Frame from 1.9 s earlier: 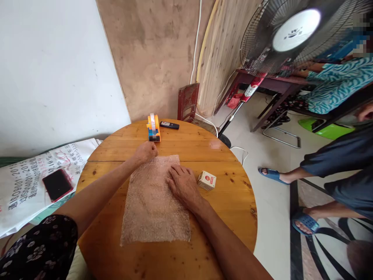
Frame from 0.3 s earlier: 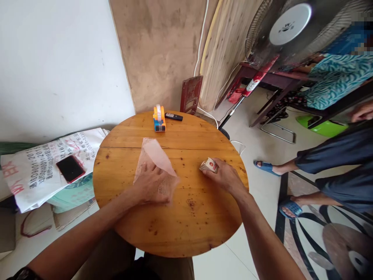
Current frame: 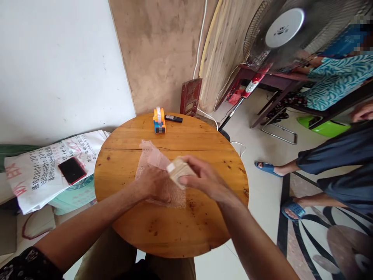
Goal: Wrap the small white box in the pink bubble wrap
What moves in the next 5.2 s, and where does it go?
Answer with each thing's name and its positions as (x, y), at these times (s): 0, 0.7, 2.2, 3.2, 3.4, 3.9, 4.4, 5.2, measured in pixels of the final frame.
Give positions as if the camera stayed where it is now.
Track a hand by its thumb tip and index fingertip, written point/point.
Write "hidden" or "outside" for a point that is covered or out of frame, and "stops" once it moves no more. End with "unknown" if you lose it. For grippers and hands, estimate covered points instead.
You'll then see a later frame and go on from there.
pink bubble wrap sheet: (160, 176) (162, 176) (163, 176) (163, 172) (162, 173) (162, 173) (163, 166) (162, 164)
small white box with red logo: (180, 172) (182, 176) (162, 172) (162, 173) (162, 173) (163, 171) stops
left hand: (169, 192)/(170, 176) (166, 202)/(175, 168) (160, 192)/(156, 160) (154, 194)/(156, 174) (149, 205)/(154, 196) (150, 200)/(151, 204) (150, 182)/(152, 188) (158, 166)/(155, 164)
right hand: (178, 177)/(174, 167) (180, 174)/(174, 167) (164, 181)/(161, 167) (173, 155)/(170, 148) (169, 164)/(165, 159) (163, 178)/(160, 165) (165, 171)/(161, 161) (168, 164)/(172, 167)

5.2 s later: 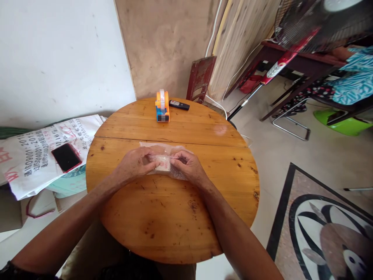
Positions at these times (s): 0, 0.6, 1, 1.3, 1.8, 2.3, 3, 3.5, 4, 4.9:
left hand: (158, 162)/(155, 158) (158, 159)/(153, 160) (158, 162)/(153, 162) (159, 162)/(159, 156) (160, 162)/(160, 158) (160, 162)/(163, 154) (161, 161)/(166, 158) (148, 162)/(151, 154) (140, 168)/(137, 162) (161, 165)/(155, 166)
right hand: (170, 160)/(174, 163) (171, 157)/(176, 161) (171, 159)/(175, 163) (172, 159)/(176, 159) (177, 158)/(172, 155) (176, 154)/(170, 144) (170, 159)/(164, 160) (161, 168)/(160, 165) (163, 165)/(159, 166) (161, 166)/(158, 160)

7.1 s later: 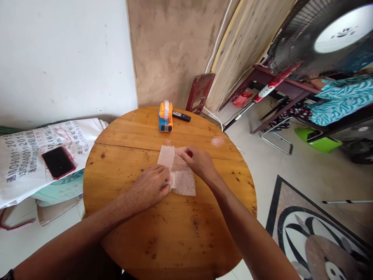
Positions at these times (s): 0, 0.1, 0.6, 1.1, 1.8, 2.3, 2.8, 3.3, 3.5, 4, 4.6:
pink bubble wrap sheet: (176, 170) (177, 171) (174, 170) (169, 168) stops
left hand: (165, 182)/(168, 184) (165, 183)/(168, 184) (165, 183)/(168, 184) (165, 183)/(169, 182) (165, 182)/(164, 177) (168, 179)/(169, 177) stops
right hand: (180, 154)/(185, 159) (188, 164)/(195, 171) (183, 178)/(189, 163) (174, 172)/(179, 157) (177, 187)/(170, 163) (179, 176)/(171, 159) (172, 150)/(177, 143) (163, 148)/(166, 137) (166, 140)/(165, 135) (176, 135)/(175, 138) (169, 149)/(172, 140)

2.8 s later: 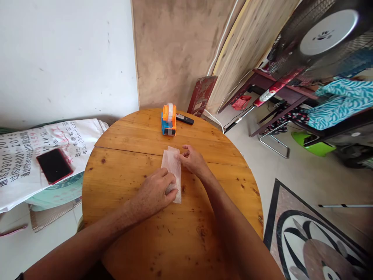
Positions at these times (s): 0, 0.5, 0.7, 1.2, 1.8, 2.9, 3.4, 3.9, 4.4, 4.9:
pink bubble wrap sheet: (171, 174) (172, 176) (172, 175) (172, 174) (172, 174) (172, 175) (172, 179) (171, 188) (171, 191) (172, 192)
left hand: (171, 187)/(172, 187) (171, 188)/(173, 187) (171, 188)/(173, 187) (171, 187)/(173, 187) (172, 187)/(173, 187) (171, 187)/(174, 182) (168, 186)/(162, 177) (169, 187)/(172, 183) (163, 208)/(170, 185) (172, 191)/(171, 188)
right hand: (175, 155)/(180, 147) (165, 152)/(168, 141) (168, 144)/(168, 139) (179, 139)/(177, 142) (172, 153)/(175, 144) (175, 156)/(174, 147) (180, 171)/(177, 158) (178, 194)/(182, 173) (177, 198)/(179, 176) (177, 185)/(179, 166)

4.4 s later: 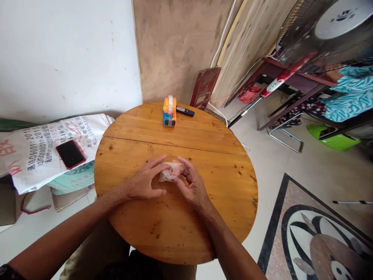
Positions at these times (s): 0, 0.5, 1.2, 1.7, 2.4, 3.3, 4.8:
left hand: (163, 187)/(170, 168) (171, 173)/(171, 171) (172, 163)/(178, 164) (176, 174)/(181, 160) (176, 174)/(180, 163) (174, 168)/(178, 157) (176, 176)/(177, 168)
right hand: (175, 177)/(177, 158) (175, 166)/(177, 150) (171, 175)/(182, 144) (183, 169)/(193, 145) (178, 175)/(182, 151) (178, 169)/(185, 149) (182, 163)/(177, 164)

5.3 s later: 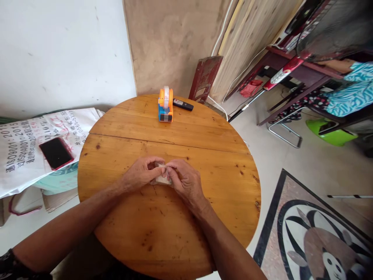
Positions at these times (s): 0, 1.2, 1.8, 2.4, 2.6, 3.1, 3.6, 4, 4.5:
left hand: (166, 171)/(167, 165) (162, 168)/(164, 163) (163, 168)/(164, 162) (162, 168)/(164, 156) (163, 169)/(165, 157) (163, 168)/(165, 161) (162, 168)/(164, 160) (163, 170)/(164, 157) (161, 168)/(165, 156)
right hand: (171, 168)/(164, 170) (175, 174)/(172, 160) (169, 181)/(167, 159) (171, 175)/(167, 172) (169, 172)/(164, 173) (167, 173)/(163, 175) (167, 183)/(169, 154) (166, 182)/(166, 157) (168, 175)/(166, 171)

